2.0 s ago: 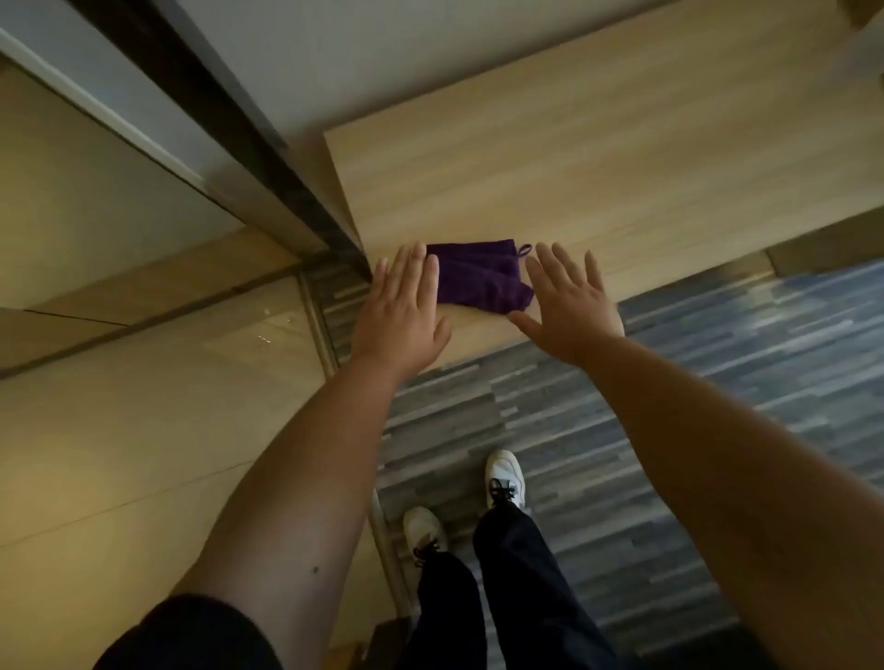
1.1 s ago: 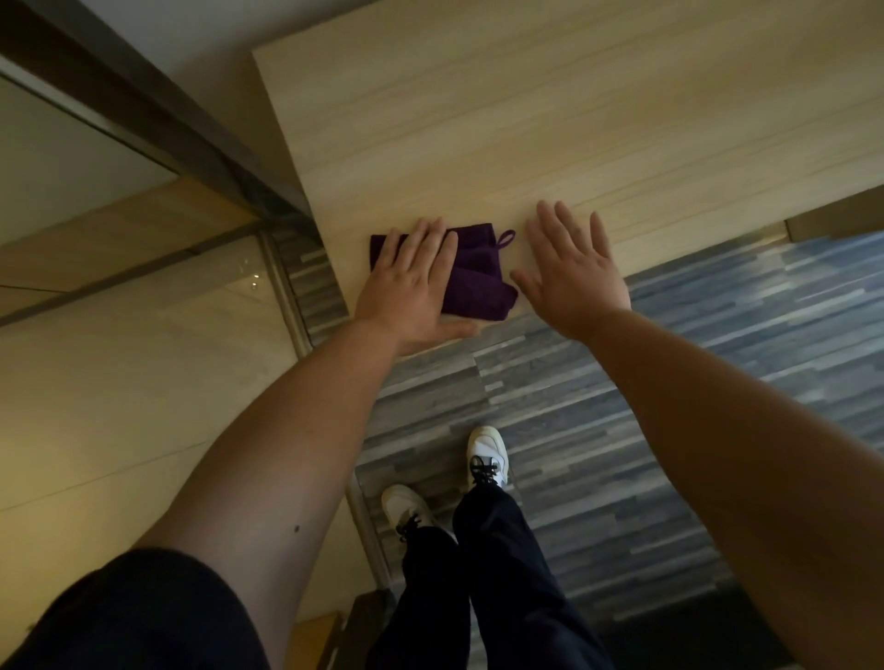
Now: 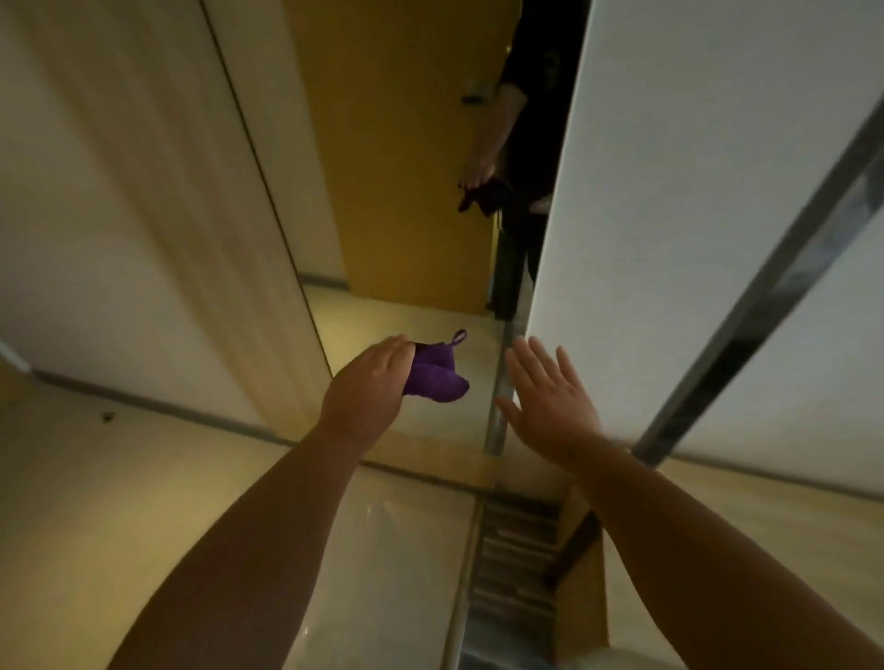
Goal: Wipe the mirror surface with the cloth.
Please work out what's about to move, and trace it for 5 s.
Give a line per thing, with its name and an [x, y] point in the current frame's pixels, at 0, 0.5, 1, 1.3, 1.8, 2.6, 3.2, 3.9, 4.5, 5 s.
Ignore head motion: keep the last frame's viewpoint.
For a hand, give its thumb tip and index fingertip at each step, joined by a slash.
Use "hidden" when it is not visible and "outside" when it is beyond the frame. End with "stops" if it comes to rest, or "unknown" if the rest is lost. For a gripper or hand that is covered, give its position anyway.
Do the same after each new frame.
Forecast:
purple cloth: [430, 372] [386, 54] outside outside outside outside outside outside outside outside
left hand: [398, 384]/[404, 351] [339, 66]/[351, 10] outside outside outside outside outside outside outside outside
right hand: [494, 392]/[508, 342] [459, 41]/outside outside outside outside outside outside outside outside outside

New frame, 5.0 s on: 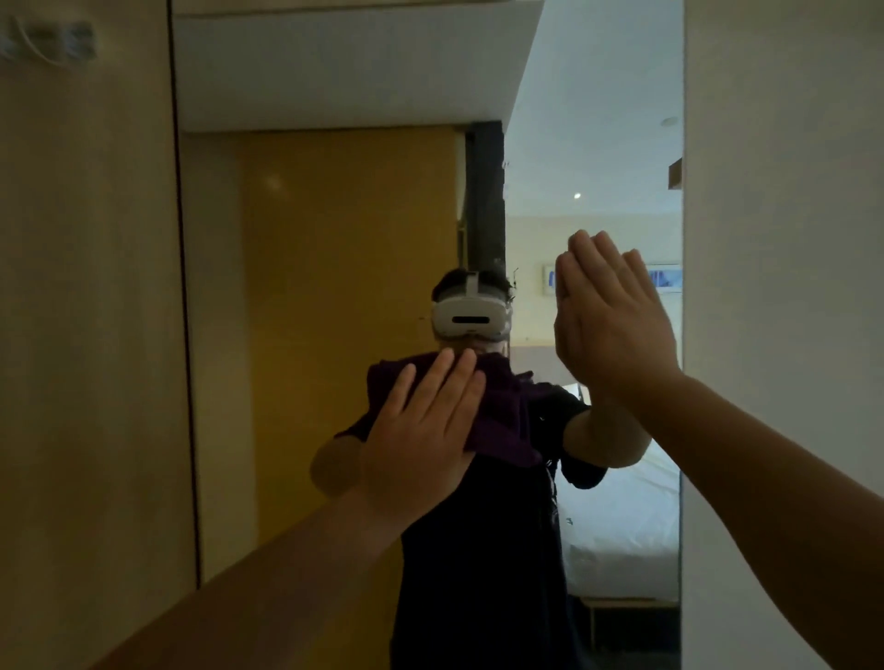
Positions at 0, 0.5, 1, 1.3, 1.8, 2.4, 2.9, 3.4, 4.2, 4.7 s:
purple cloth: [477, 406] [507, 71] [516, 348] [522, 431] [572, 57] [637, 392] [635, 535] [329, 472] [301, 386] outside
left hand: [478, 434]/[469, 373] [515, 91]/[493, 36] [523, 370]/[514, 308] [518, 454]/[513, 396] [581, 69]/[558, 13] [638, 415]/[632, 350] [627, 522]/[629, 501] [324, 475]/[309, 432] [295, 407]/[282, 348] outside/[312, 656]
right hand: [568, 302]/[568, 254] [590, 287]/[587, 245] [611, 286]/[611, 244] [612, 285]/[610, 243] [711, 204]/[726, 164] [712, 208]/[724, 167] [725, 268]/[728, 229] [441, 429]/[446, 373] [362, 515]/[377, 458] [360, 521]/[379, 462]

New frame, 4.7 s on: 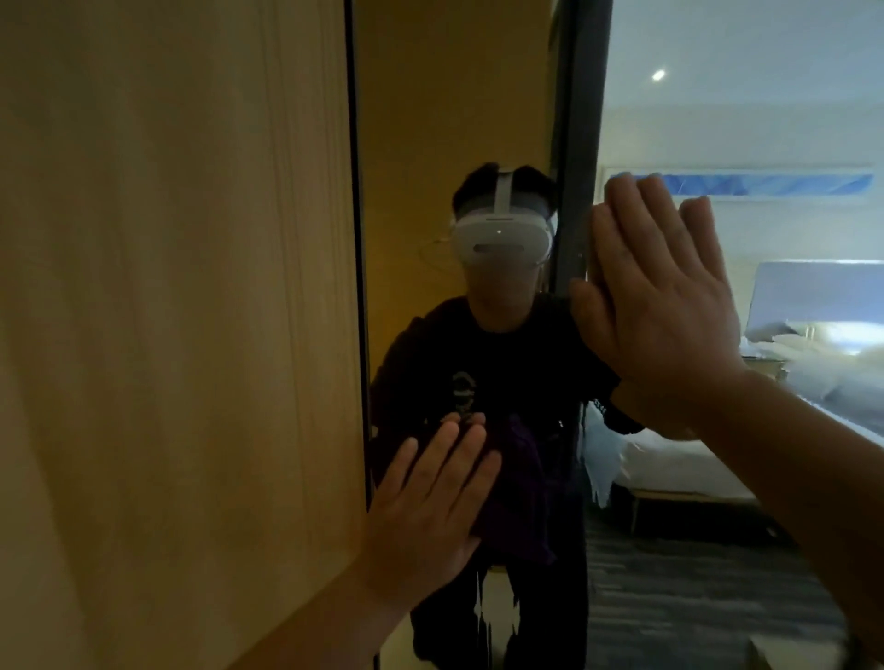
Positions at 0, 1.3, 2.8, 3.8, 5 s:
purple cloth: [497, 486] [573, 563] [795, 222] [835, 462] outside
left hand: [490, 505]/[490, 445] [553, 551]/[582, 525] [731, 232]/[783, 164] [825, 449]/[812, 423] outside
right hand: [584, 271]/[610, 198] [766, 276]/[780, 211] outside outside outside

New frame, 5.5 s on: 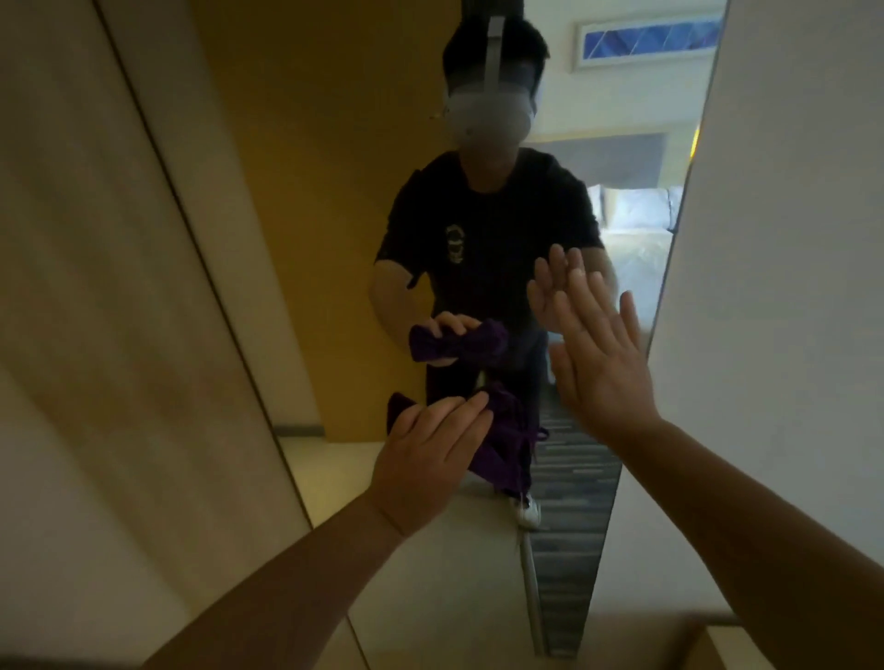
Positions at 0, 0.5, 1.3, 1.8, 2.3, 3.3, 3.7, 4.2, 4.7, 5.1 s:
purple cloth: [486, 439] [334, 482] [334, 454] [337, 393] [363, 544] [432, 515] [431, 503] [484, 392] [500, 542] [500, 557]
left hand: [470, 424]/[484, 403] [312, 475]/[334, 449] [334, 462]/[326, 432] [344, 413]/[330, 380] [358, 546]/[367, 524] [425, 525]/[428, 503] [416, 498]/[423, 487] [483, 416]/[477, 376] [484, 550]/[498, 526] [486, 554]/[499, 529]
right hand: [559, 332]/[559, 282] [412, 448]/[419, 401] [419, 450]/[435, 410] [422, 452]/[436, 415] [419, 455]/[437, 414] [504, 433]/[523, 396] [535, 442]/[563, 403] [552, 445]/[568, 405] [557, 466]/[573, 428] [559, 477]/[576, 437]

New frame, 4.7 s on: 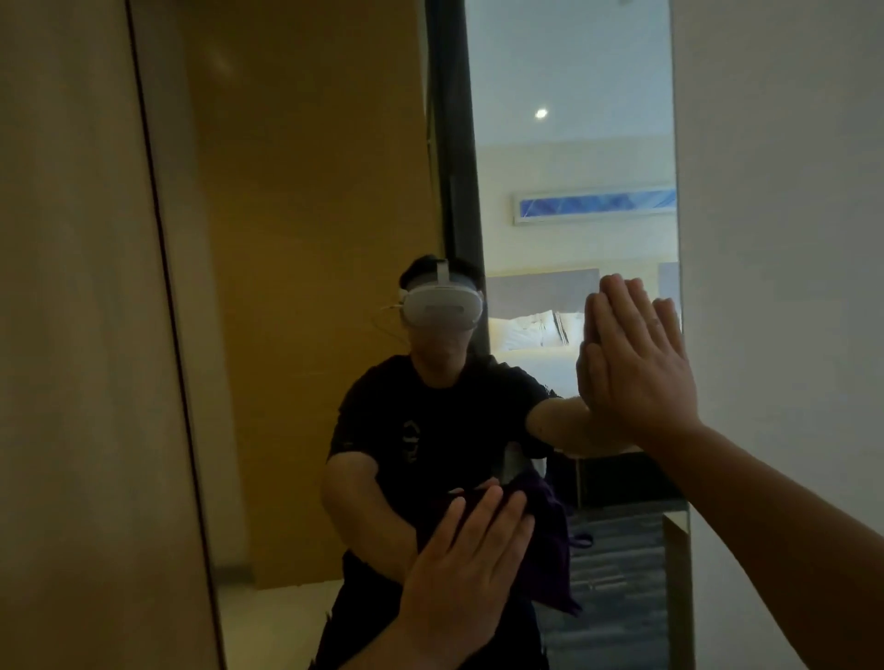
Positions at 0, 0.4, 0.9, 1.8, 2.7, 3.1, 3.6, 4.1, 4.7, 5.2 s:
purple cloth: [525, 541] [531, 558] [595, 158] [626, 196] [671, 622] [489, 614] outside [284, 637] [345, 665] outside
left hand: [502, 563]/[518, 512] [507, 551]/[521, 513] [592, 185]/[578, 122] [600, 216]/[613, 153] [677, 634]/[688, 596] [476, 605]/[491, 573] outside/[310, 669] [262, 633]/[274, 600] outside/[347, 631] outside
right hand: [595, 337]/[602, 289] [601, 343]/[611, 289] [699, 261]/[715, 218] [693, 288]/[704, 244] [711, 383]/[718, 333] [559, 505]/[557, 445] [433, 660]/[434, 583] [409, 632]/[408, 568] [414, 619]/[414, 569] [415, 621]/[412, 564]

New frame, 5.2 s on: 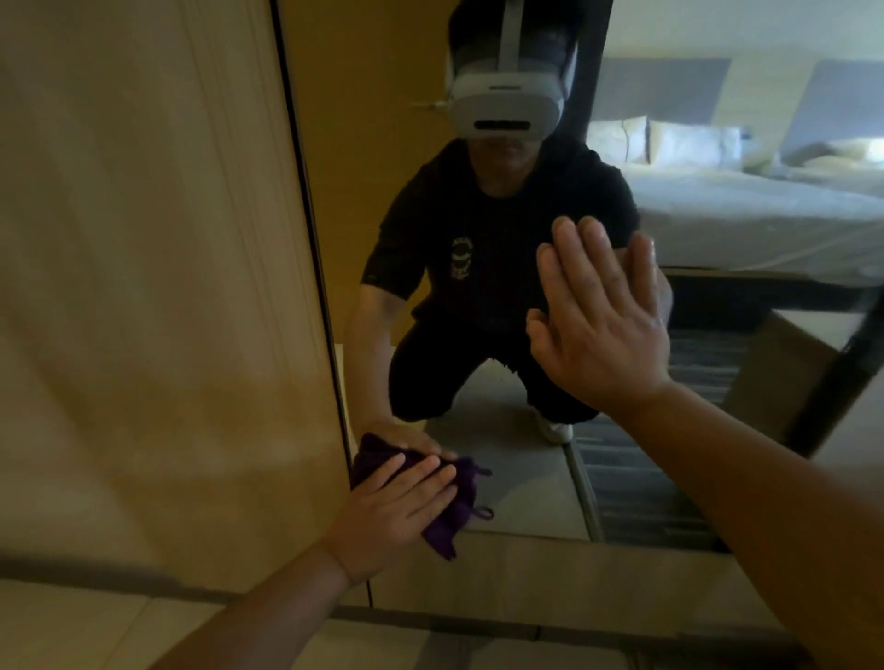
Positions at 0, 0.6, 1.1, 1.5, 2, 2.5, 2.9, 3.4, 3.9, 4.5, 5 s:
purple cloth: [435, 497] [562, 218] [490, 534] [603, 266] [653, 311] [596, 508] [816, 145] [681, 425] [664, 488] outside [712, 524]
left hand: [430, 497]/[452, 471] [546, 253]/[560, 183] [481, 553]/[515, 522] [571, 254]/[601, 219] [626, 336]/[663, 281] [598, 512]/[615, 491] [749, 144]/[805, 91] [658, 434]/[695, 405] [656, 492]/[684, 471] outside [708, 549]/[740, 524]
right hand: [542, 303]/[555, 235] [653, 261]/[686, 197] [664, 254]/[688, 198] [700, 257]/[711, 196] [768, 238]/[815, 178] [766, 237]/[824, 170] [853, 263]/outside [847, 261]/outside outside outside outside

